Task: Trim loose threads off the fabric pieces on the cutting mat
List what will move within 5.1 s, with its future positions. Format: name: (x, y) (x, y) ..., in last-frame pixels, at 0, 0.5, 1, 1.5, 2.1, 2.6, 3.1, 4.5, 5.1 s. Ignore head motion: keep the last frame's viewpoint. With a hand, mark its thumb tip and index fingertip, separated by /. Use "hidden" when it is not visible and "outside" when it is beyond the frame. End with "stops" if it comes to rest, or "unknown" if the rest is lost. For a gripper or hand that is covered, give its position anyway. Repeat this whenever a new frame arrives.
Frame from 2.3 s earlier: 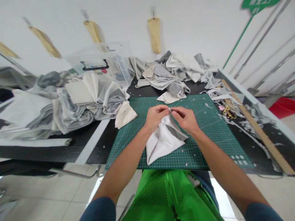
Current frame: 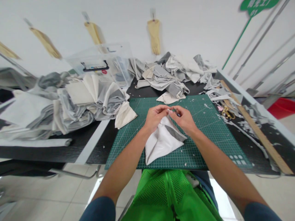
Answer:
gray cloth with white back and trim: (163, 138) (162, 138) (165, 136) (172, 131) (166, 125) (166, 124) (169, 117) (159, 118) (134, 114)
small black thread snips: (177, 112) (174, 114) (175, 111) (185, 106) (182, 106) (181, 110) (183, 106) (171, 111) (151, 104)
left hand: (170, 111)/(169, 109) (162, 103)/(163, 107) (164, 121)/(166, 118) (157, 126)/(160, 125) (166, 116)/(168, 115) (164, 114)/(165, 110) (161, 110)/(161, 107) (153, 112)/(146, 102) (148, 119)/(147, 115)
right hand: (170, 112)/(169, 111) (166, 119)/(166, 111) (173, 111)/(173, 114) (181, 106)/(181, 108) (179, 107)/(176, 105) (176, 109)/(175, 111) (178, 108)/(179, 104) (166, 111)/(166, 112) (147, 107)/(148, 104)

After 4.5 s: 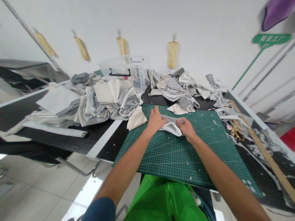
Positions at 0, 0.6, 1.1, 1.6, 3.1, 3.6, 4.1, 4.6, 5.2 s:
gray cloth with white back and trim: (171, 126) (148, 119) (133, 115) (136, 116) stops
cream cloth piece: (178, 109) (178, 109) (178, 109) (177, 108) (182, 123) (177, 125) (177, 132) (176, 133) (177, 135)
small black thread snips: (182, 122) (163, 112) (167, 120) (179, 114) (197, 120) (192, 123) (189, 123) (192, 124) (193, 124)
folded cream cloth piece: (137, 118) (137, 118) (122, 118) stops
left hand: (165, 119)/(160, 109) (159, 125)/(158, 121) (143, 117)/(140, 116) (165, 118)/(165, 118) (173, 122)/(177, 115) (173, 117)/(172, 118) (180, 124)/(176, 122) (177, 119)/(176, 120) (176, 126)/(174, 125)
right hand: (177, 121)/(176, 122) (160, 115)/(160, 111) (167, 123)/(165, 122) (178, 114)/(178, 113) (188, 119)/(190, 117) (185, 127)/(185, 125) (183, 123)/(183, 118) (185, 122)/(183, 121) (185, 122)/(183, 123)

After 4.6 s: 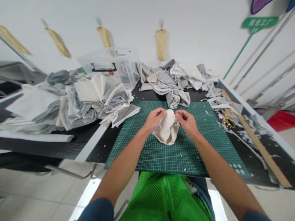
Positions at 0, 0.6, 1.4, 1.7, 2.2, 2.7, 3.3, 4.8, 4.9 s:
small black thread snips: (183, 117) (183, 117) (184, 116) (183, 117) (181, 118) (180, 117) (178, 118) stops
left hand: (167, 113)/(166, 114) (166, 121)/(165, 120) (171, 119)/(169, 117) (172, 119)/(171, 118) (169, 115)/(168, 116) (169, 114)/(167, 115) (168, 114)/(166, 114) (171, 118)/(170, 116) (171, 118)/(170, 117)
right hand: (176, 115)/(174, 115) (175, 116)/(174, 116) (175, 116)/(174, 118) (174, 115)/(173, 118) (175, 118)/(174, 113) (175, 116)/(176, 110) (173, 118)/(171, 113) (172, 120)/(170, 117) (172, 120)/(169, 117)

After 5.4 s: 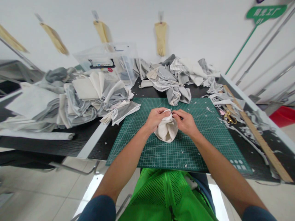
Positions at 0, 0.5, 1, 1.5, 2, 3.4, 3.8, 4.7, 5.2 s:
small black thread snips: (178, 115) (181, 113) (183, 113) (183, 114) (184, 113) (178, 115) (178, 115) (178, 115) (180, 115)
right hand: (173, 116)/(169, 114) (175, 114)/(175, 109) (176, 112)/(175, 115) (174, 113)/(177, 110) (174, 113)/(174, 117) (175, 115)/(172, 110) (175, 115)/(172, 109) (175, 115)/(171, 111) (177, 114)/(173, 110)

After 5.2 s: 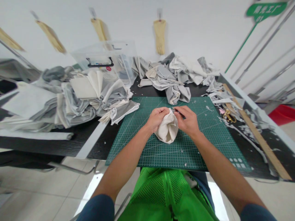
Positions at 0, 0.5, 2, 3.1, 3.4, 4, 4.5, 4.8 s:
cream cloth piece: (167, 127) (167, 128) (167, 128) (167, 130) (167, 130) (165, 126) (164, 126) (163, 131)
left hand: (171, 111)/(169, 115) (172, 111)/(171, 113) (172, 113)/(171, 112) (174, 117)/(171, 110) (169, 112)/(168, 109) (165, 108)/(161, 106) (145, 104)/(144, 102) (162, 117)/(168, 107)
right hand: (176, 113)/(173, 109) (174, 115)/(170, 111) (175, 114)/(172, 111) (173, 113)/(174, 115) (173, 113)/(174, 116) (169, 122)/(174, 121) (179, 122)/(181, 122) (174, 120)/(173, 121)

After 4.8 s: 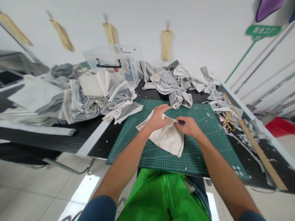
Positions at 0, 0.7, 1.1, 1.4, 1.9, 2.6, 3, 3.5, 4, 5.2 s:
small black thread snips: (181, 122) (189, 115) (187, 116) (187, 116) (186, 117) (184, 118) stops
left hand: (166, 119)/(172, 110) (166, 120)/(168, 120) (172, 115)/(174, 115) (170, 117)/(173, 117) (177, 120)/(175, 123) (174, 115)/(172, 119) (177, 117)/(172, 117) (176, 122)/(173, 117) (171, 116)/(172, 117) (175, 117)/(174, 114)
right hand: (176, 124)/(175, 124) (182, 116)/(181, 115) (179, 116)/(178, 116) (179, 116)/(178, 117) (178, 116)/(177, 117) (176, 116)/(175, 118) stops

